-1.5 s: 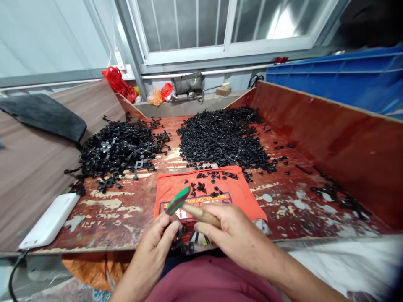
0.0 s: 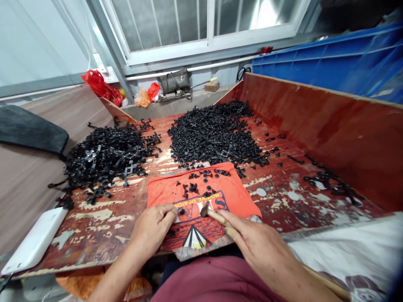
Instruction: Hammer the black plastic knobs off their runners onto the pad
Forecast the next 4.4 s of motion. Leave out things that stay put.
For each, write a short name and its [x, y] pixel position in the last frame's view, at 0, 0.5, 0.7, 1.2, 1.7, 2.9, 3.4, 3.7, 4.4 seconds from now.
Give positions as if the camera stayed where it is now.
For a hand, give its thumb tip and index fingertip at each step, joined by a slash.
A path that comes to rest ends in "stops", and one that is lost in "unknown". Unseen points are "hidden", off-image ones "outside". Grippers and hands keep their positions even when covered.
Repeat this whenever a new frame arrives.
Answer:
green-headed hammer with wooden handle: [220, 219] [216, 212] [206, 202] [196, 212] [175, 183] [206, 216] [210, 222] [199, 212] [190, 211]
black plastic runner with knobs: [174, 221] [175, 220] [170, 229] [169, 232] [143, 215] [159, 220] [167, 214] stops
left hand: [174, 211]/[171, 226] [176, 212]/[174, 225] [174, 213]/[175, 225] [179, 211]/[173, 225] [148, 211]/[144, 212] [167, 214]/[159, 210] [173, 208]/[164, 206] [176, 211]/[165, 207] [173, 210]/[164, 207]
right hand: [229, 226]/[212, 211] [226, 220]/[208, 204] [217, 211]/[199, 190] [209, 222]/[192, 203] [174, 182]/[177, 179] [217, 222]/[197, 207] [224, 229]/[203, 211] [214, 222]/[194, 201] [200, 221]/[181, 204]

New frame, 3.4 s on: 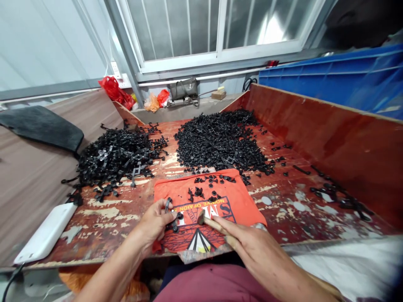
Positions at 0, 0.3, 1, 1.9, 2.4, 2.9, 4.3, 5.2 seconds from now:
green-headed hammer with wooden handle: [216, 226] [206, 214] [196, 214] [186, 219] [192, 199] [189, 201] [234, 222] [230, 221]
black plastic runner with knobs: [173, 216] [173, 216] [173, 216] [178, 221] [167, 234] [133, 251] [184, 210] [185, 212]
left hand: [180, 210]/[170, 208] [183, 213]/[172, 208] [179, 212]/[170, 209] [176, 225]/[180, 222] [168, 232]/[172, 223] [144, 236]/[140, 246] [190, 210]/[187, 216] [189, 211]/[187, 217]
right hand: [229, 234]/[209, 215] [220, 226]/[201, 203] [206, 225]/[188, 206] [194, 227]/[194, 230] [193, 209]/[192, 213] [195, 202]/[192, 202] [240, 227]/[224, 210] [237, 226]/[219, 210]

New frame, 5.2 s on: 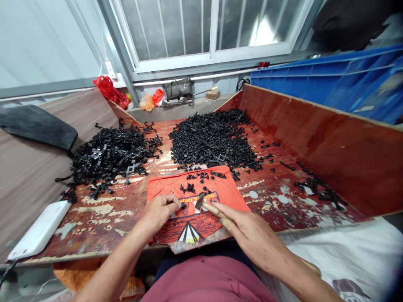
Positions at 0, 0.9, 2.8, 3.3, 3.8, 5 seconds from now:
green-headed hammer with wooden handle: [216, 212] [173, 201] [208, 217] [209, 218] [208, 217] [183, 212]
black plastic runner with knobs: [176, 206] [120, 229] [165, 211] stops
left hand: [180, 205]/[178, 211] [128, 214]/[127, 222] [168, 208]/[167, 216] stops
right hand: [222, 216]/[207, 203] [176, 206]/[178, 207] [214, 220]/[209, 223] [214, 220]/[209, 223] [215, 222]/[210, 224] [192, 220]/[181, 202]

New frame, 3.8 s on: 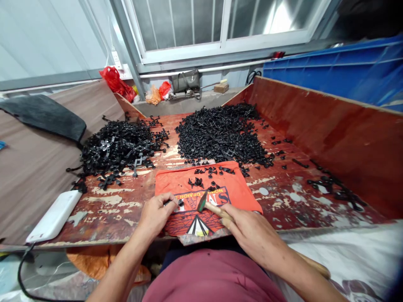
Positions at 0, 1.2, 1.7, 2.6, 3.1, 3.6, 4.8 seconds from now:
green-headed hammer with wooden handle: [218, 211] [194, 206] [217, 207] [216, 208] [216, 208] [198, 179] [184, 185]
black plastic runner with knobs: hidden hidden hidden [201, 153] [175, 195] [162, 205] [141, 221]
left hand: [177, 201]/[175, 209] [175, 202]/[176, 211] [123, 118]/[109, 112] [202, 142]/[207, 146] [184, 183]/[178, 191] [164, 188]/[161, 197] [145, 206]/[146, 211]
right hand: [226, 217]/[220, 218] [203, 214]/[191, 196] [230, 213]/[223, 211] unknown

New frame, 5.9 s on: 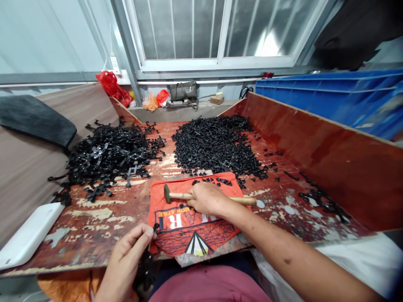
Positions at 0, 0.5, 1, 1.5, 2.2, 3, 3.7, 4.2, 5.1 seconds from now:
green-headed hammer with wooden handle: [190, 196] [197, 207] [205, 218] [199, 219] [219, 259] [197, 207] [235, 211] [231, 219] [229, 221]
black plastic runner with knobs: [149, 252] [157, 245] [150, 224] [146, 225] [159, 224] [172, 222] [178, 200] [178, 196] hidden
left hand: [156, 228]/[155, 241] [162, 224]/[160, 237] [158, 201]/[154, 213] [155, 202]/[150, 215] unknown
right hand: [189, 201]/[190, 201] [203, 207]/[201, 211] [213, 218]/[209, 220] [207, 217]/[202, 221] [231, 258]/[220, 259] [208, 211]/[192, 193] [237, 214]/[225, 196] [236, 225]/[222, 208] [236, 228]/[221, 211]

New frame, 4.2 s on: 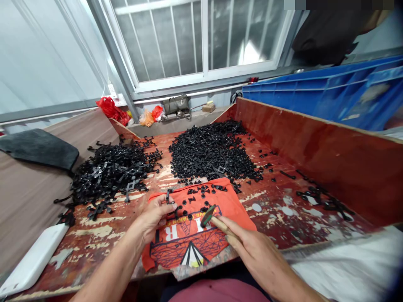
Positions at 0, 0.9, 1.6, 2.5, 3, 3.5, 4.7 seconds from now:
green-headed hammer with wooden handle: [223, 226] [222, 229] [221, 228] [213, 214] [213, 218] [208, 213] [211, 213]
right hand: [228, 233]/[213, 216] [229, 236]/[213, 219] [228, 236]/[213, 219] [220, 220]/[205, 205] [220, 224]/[205, 209] [215, 220]/[202, 205] [215, 218]/[202, 203]

